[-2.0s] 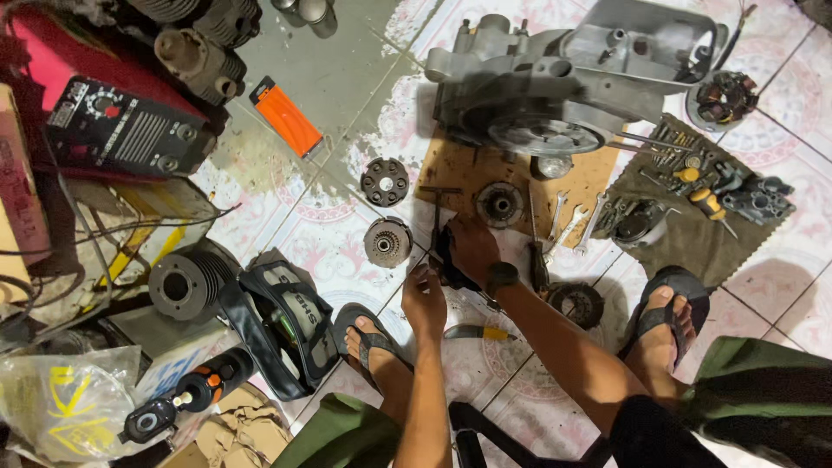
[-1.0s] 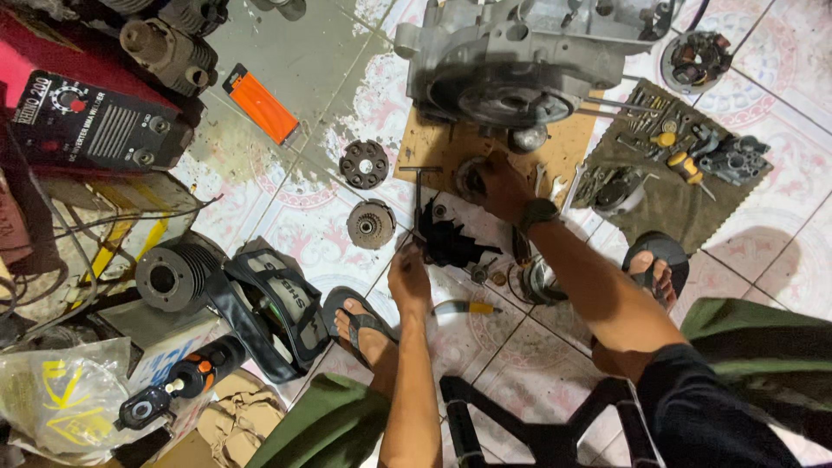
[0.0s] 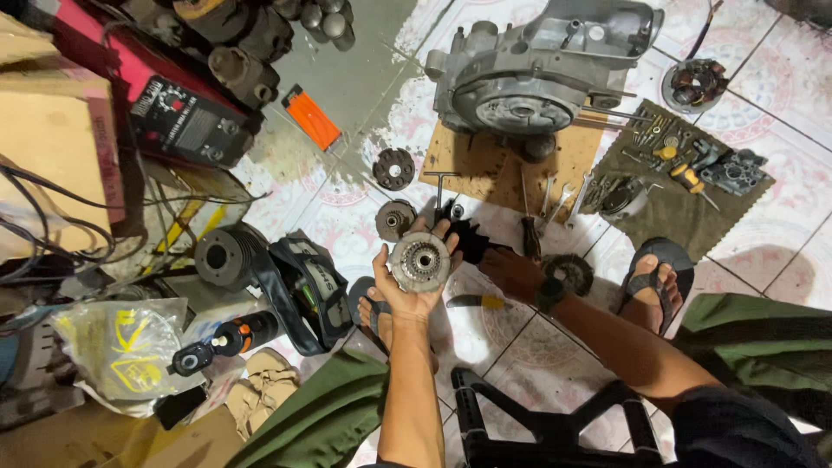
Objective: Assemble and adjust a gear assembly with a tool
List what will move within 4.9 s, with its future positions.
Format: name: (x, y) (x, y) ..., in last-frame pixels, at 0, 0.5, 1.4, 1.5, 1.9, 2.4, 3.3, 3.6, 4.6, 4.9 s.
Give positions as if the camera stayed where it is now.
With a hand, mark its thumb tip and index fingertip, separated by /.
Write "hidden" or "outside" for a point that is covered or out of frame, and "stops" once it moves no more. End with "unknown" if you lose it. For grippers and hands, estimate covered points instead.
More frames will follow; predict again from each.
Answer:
round metal clutch gear assembly: (420, 261) (425, 263) (453, 291) (455, 293) (468, 296) (474, 334) (490, 338) (487, 334) (486, 334) (463, 315)
cylindrical metal puller tool: hidden (497, 241) (563, 274) (569, 271) (610, 271) (618, 315) (559, 322) (548, 342) (540, 324) (548, 275)
left hand: (383, 249)/(422, 220) (381, 245)/(429, 209) (393, 271)/(449, 275) (396, 275)/(454, 277) (408, 286)/(473, 289) (419, 316)/(475, 296) (426, 312)/(504, 286) (427, 309)/(495, 292) (425, 311)/(488, 286) (427, 290)/(461, 284)
right hand: (486, 278)/(477, 265) (481, 233)/(490, 228) (599, 291)/(581, 242) (593, 295)/(575, 243) (605, 284)/(597, 245) (619, 332)/(613, 292) (556, 344)/(564, 294) (549, 362)/(546, 318) (537, 333)/(543, 290) (563, 272)/(566, 248)

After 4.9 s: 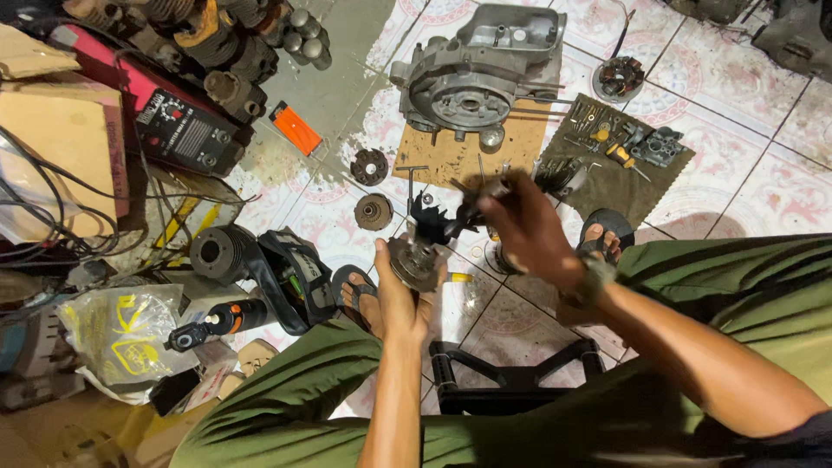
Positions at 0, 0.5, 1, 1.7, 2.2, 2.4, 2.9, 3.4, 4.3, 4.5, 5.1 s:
round metal clutch gear assembly: (416, 264) (392, 261) (394, 260) (409, 267) (410, 270) (405, 271) (422, 268) (435, 272) (410, 256) (388, 263) (225, 329)
cylindrical metal puller tool: (469, 211) (468, 228) (437, 207) (437, 239) (440, 245) (430, 250) (447, 236) (446, 249) (393, 250) (375, 259) (204, 341)
left hand: (382, 239)/(414, 240) (352, 241)/(384, 244) (349, 249)/(397, 226) (353, 251)/(405, 232) (355, 255)/(413, 245) (355, 249)/(412, 245) (372, 255)/(428, 237) (446, 287)/(430, 243) (427, 261)/(400, 240) (403, 272)/(376, 257) (233, 328)/(201, 332)
right hand: (477, 204)/(483, 190) (460, 222)/(470, 217) (438, 195)/(433, 172) (431, 246)/(431, 243) (430, 258)/(434, 248) (432, 272)/(428, 246) (441, 268)/(442, 216) (442, 273)/(440, 225) (483, 182)/(461, 177) (428, 190)/(418, 198) (292, 283)/(283, 286)

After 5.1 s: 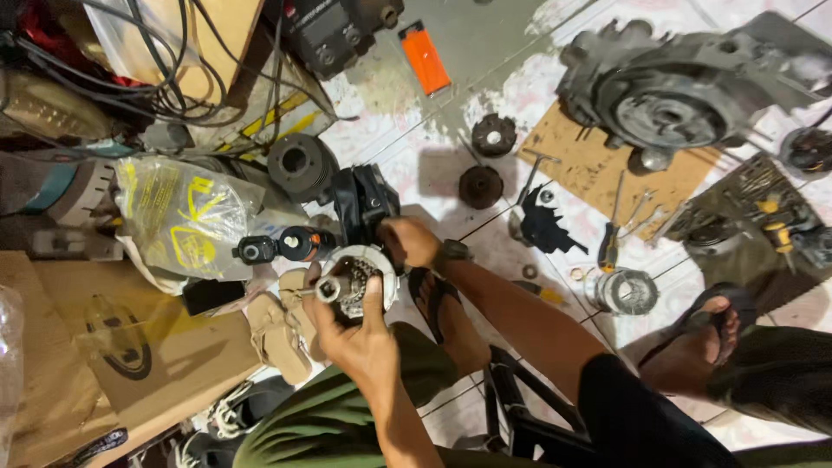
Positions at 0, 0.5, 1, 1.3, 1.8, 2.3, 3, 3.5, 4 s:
round metal clutch gear assembly: (360, 282) (342, 284) (333, 284) (330, 285) (347, 267) (542, 242) (602, 262) (596, 261) (616, 259)
cylindrical metal puller tool: (334, 287) (309, 302) (307, 298) (303, 299) (329, 282) (540, 235) (620, 265) (618, 268) (642, 266)
pliers with green and yellow handles: hidden hidden hidden hidden hidden (719, 256) (722, 308) (754, 323) (721, 300)
left hand: (373, 285)/(329, 273) (350, 281)/(306, 276) (343, 282)/(303, 278) (339, 280)/(299, 277) (360, 269)/(332, 259) (573, 249)/(533, 224) (632, 283)/(604, 247) (625, 283)/(606, 251) (638, 277)/(615, 245)
right hand: (386, 234)/(375, 234) (361, 256)/(361, 243) (376, 253)/(376, 247) (387, 247)/(383, 246) (423, 236)/(414, 227) (705, 288)/(723, 257) (724, 345)/(753, 330) (723, 353)/(771, 264) (694, 335)/(732, 287)

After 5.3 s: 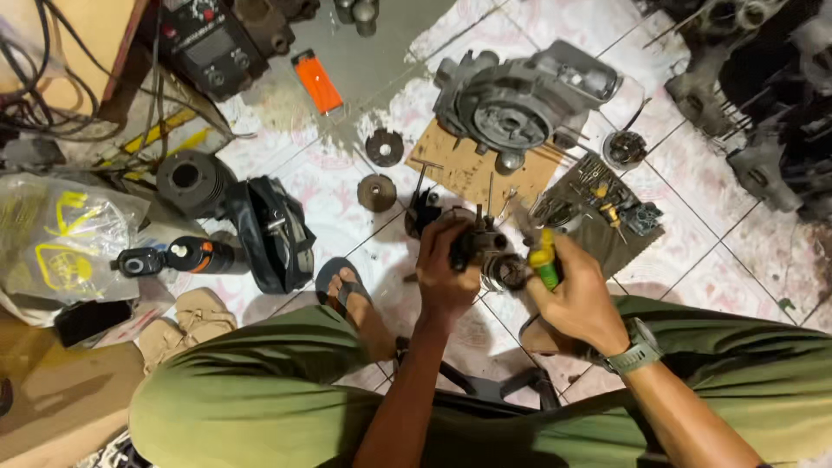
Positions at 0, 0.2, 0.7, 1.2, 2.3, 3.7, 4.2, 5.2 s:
round metal clutch gear assembly: (458, 242) (457, 249) (458, 248) (459, 246) (460, 240) (462, 249) (462, 252) (452, 258)
cylindrical metal puller tool: (487, 243) (491, 252) (492, 251) (491, 250) (480, 238) (493, 256) (470, 236) (468, 254)
pliers with green and yellow handles: (539, 247) (531, 247) (514, 243) (525, 242) (564, 258) (554, 275) (557, 263) (554, 267)
right hand: (526, 286)/(534, 266) (521, 270)/(531, 252) (506, 266)/(520, 249) (506, 263)/(517, 241) (542, 288)/(562, 271) (541, 302)/(555, 263) (546, 290)/(557, 241) (548, 302)/(576, 265)

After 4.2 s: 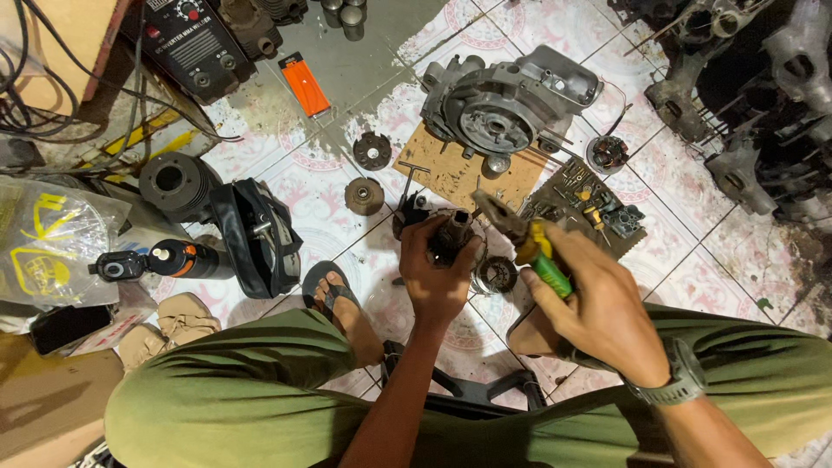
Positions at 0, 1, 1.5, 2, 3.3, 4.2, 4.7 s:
round metal clutch gear assembly: (449, 243) (440, 250) (471, 248) (469, 256) (427, 251) (415, 236) (415, 236)
cylindrical metal puller tool: (456, 227) (454, 245) (468, 225) (471, 226) (428, 238) (412, 231) (426, 237)
pliers with green and yellow handles: (530, 244) (530, 256) (576, 204) (546, 207) (502, 196) (465, 297) (475, 302)
left hand: (475, 242)/(447, 219) (479, 241)/(450, 229) (495, 249)/(467, 232) (500, 255)/(475, 242) (445, 244)/(442, 237) (425, 238)/(423, 235) (434, 249)/(434, 245)
right hand: (529, 280)/(541, 232) (533, 292)/(560, 256) (549, 250)/(564, 211) (515, 242)/(531, 197) (481, 236)/(483, 225) (469, 322)/(479, 307) (482, 258)/(486, 260)

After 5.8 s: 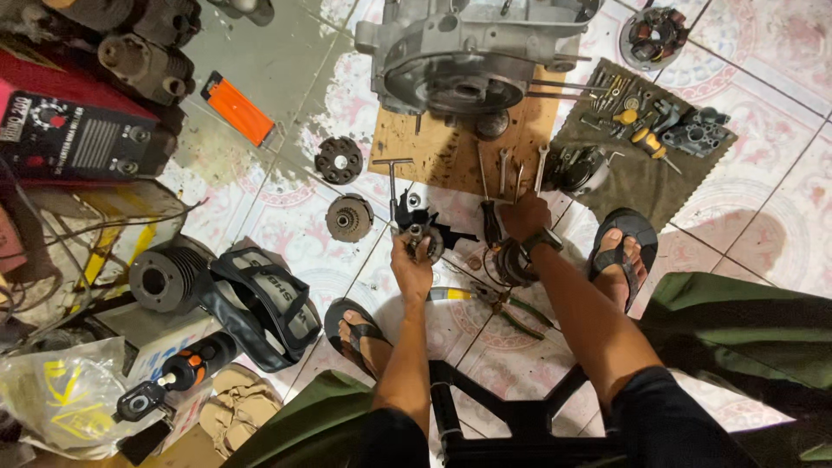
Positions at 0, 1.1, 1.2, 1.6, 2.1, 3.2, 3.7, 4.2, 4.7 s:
cylindrical metal puller tool: (412, 243) (390, 245) (380, 246) (381, 301) (389, 323) (432, 341) (414, 345) (454, 373) (452, 377)
small steel wrench: (519, 181) (454, 224) (454, 224) (442, 307) (435, 328) (467, 345) (502, 302) (509, 314) (500, 325)
left hand: (422, 236)/(414, 237) (404, 243)/(391, 238) (390, 245)/(383, 240) (380, 303)/(387, 298) (398, 329)/(395, 315) (424, 334)/(448, 331) (389, 334)/(421, 306) (442, 356)/(447, 310) (437, 356)/(436, 322)
right hand: (506, 209)/(519, 211) (455, 240)/(457, 231) (462, 250)/(461, 233) (482, 364)/(475, 334) (478, 391)/(467, 355) (494, 353)/(488, 348) (489, 357)/(479, 334) (480, 393)/(469, 352) (481, 396)/(467, 360)

